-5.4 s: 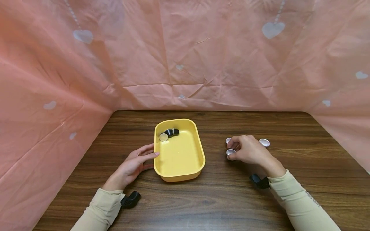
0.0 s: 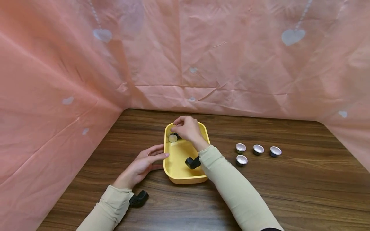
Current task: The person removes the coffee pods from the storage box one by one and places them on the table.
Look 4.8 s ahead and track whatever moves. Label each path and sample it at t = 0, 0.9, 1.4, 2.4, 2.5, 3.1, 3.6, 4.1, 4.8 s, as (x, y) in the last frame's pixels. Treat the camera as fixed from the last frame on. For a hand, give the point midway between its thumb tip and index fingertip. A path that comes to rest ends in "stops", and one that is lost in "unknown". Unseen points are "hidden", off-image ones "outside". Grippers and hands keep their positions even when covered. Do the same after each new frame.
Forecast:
right hand: (175, 127) (173, 136) (173, 139) (173, 141) (173, 141) (173, 141) (173, 141) (173, 141) (175, 136)

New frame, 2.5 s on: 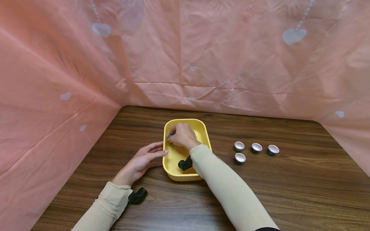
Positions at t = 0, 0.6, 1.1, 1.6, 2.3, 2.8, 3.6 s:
black coffee pod with foil lid: (170, 136) (170, 136) (170, 137) (170, 136) (171, 132) (173, 129) (186, 132)
right hand: (172, 139) (172, 139) (173, 139) (172, 139) (174, 134) (175, 131) (187, 133)

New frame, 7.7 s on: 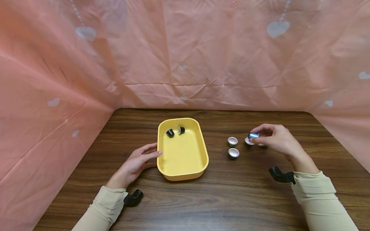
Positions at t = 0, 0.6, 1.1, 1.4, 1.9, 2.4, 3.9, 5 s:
black coffee pod with foil lid: (253, 136) (256, 142) (254, 148) (252, 152) stops
right hand: (252, 137) (253, 144) (252, 152) (251, 157) (252, 157) (252, 156) (264, 131) (241, 123)

